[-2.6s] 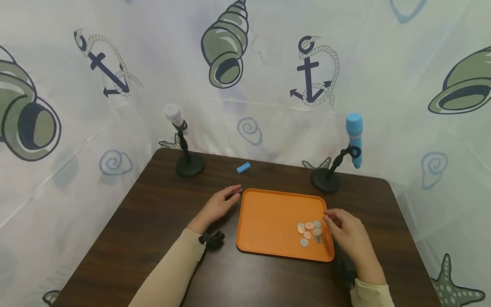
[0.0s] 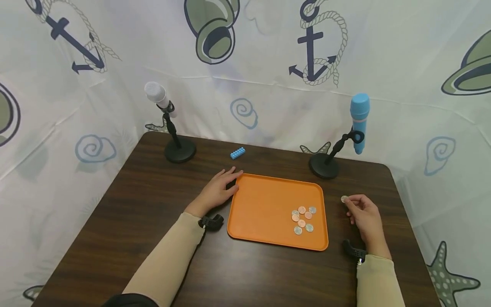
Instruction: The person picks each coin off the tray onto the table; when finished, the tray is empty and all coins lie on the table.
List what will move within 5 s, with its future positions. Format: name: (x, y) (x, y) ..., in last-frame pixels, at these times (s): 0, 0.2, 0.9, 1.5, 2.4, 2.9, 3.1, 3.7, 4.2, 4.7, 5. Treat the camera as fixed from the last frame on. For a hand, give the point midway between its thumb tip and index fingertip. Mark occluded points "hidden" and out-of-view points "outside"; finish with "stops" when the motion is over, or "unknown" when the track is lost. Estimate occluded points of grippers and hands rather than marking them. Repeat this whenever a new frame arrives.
silver coin: (312, 210) (312, 210) (312, 210) (312, 210) (312, 210) (312, 210) (313, 210) (313, 211) (312, 212) (340, 194) (352, 196)
right hand: (339, 199) (339, 199) (334, 199) (333, 197) (322, 197) (307, 209) (306, 210) (305, 212) (305, 210) (333, 193) (346, 196)

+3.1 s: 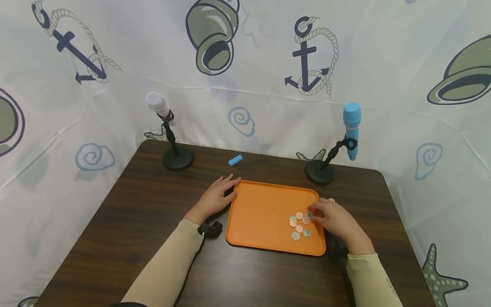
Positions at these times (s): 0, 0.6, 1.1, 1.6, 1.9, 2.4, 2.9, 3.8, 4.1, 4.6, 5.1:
silver coin: (310, 215) (310, 216) (309, 217) (335, 199) (347, 200) (344, 203) (343, 204) (339, 203) stops
right hand: (303, 215) (302, 217) (302, 215) (329, 198) (341, 201) (338, 202) (337, 203) (334, 201) (334, 201) (335, 201) (314, 209)

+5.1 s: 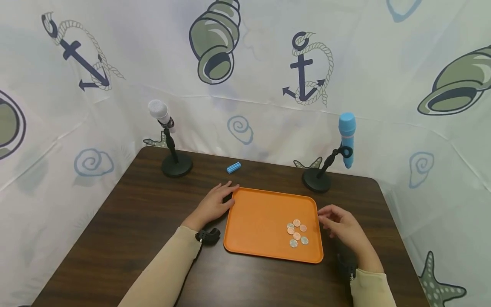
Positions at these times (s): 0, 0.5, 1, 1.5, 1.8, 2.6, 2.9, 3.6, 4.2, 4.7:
copper coin: (296, 223) (296, 223) (297, 221) (295, 222) (300, 216) (335, 206) (353, 205) (345, 212) (341, 211) (337, 212)
right hand: (312, 215) (288, 221) (288, 222) (290, 220) (294, 217) (330, 205) (345, 205) (340, 211) (338, 211) (334, 210)

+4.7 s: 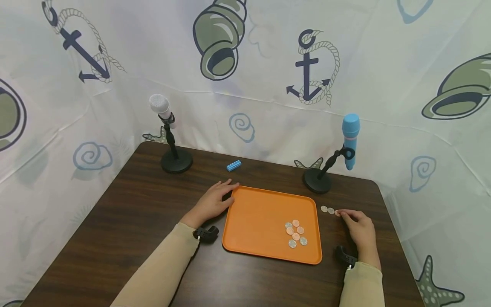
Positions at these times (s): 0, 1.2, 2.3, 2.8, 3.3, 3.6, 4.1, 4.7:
copper coin: (289, 231) (289, 231) (289, 231) (289, 231) (287, 226) (293, 220) (330, 210) (347, 215)
right hand: (334, 211) (340, 209) (287, 228) (282, 232) (281, 229) (287, 222) (323, 211) (342, 213)

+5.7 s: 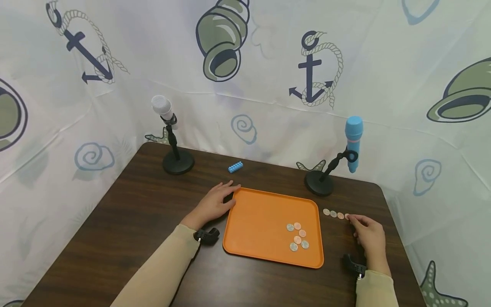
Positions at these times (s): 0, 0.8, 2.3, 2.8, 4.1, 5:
copper coin: (297, 226) (297, 226) (297, 226) (297, 226) (356, 210) (355, 218)
right hand: (342, 216) (336, 213) (289, 227) (290, 227) (349, 210) (348, 218)

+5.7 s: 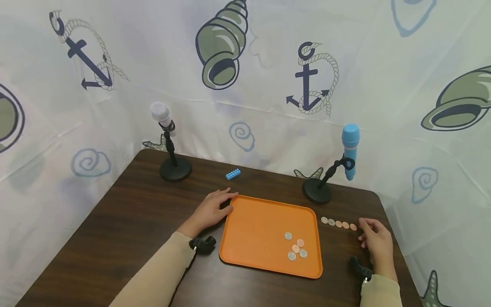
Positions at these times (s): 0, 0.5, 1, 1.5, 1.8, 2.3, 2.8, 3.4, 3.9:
silver coin: (303, 253) (303, 253) (303, 253) (303, 253) (302, 254) (301, 254) (300, 254) (292, 253) (330, 227)

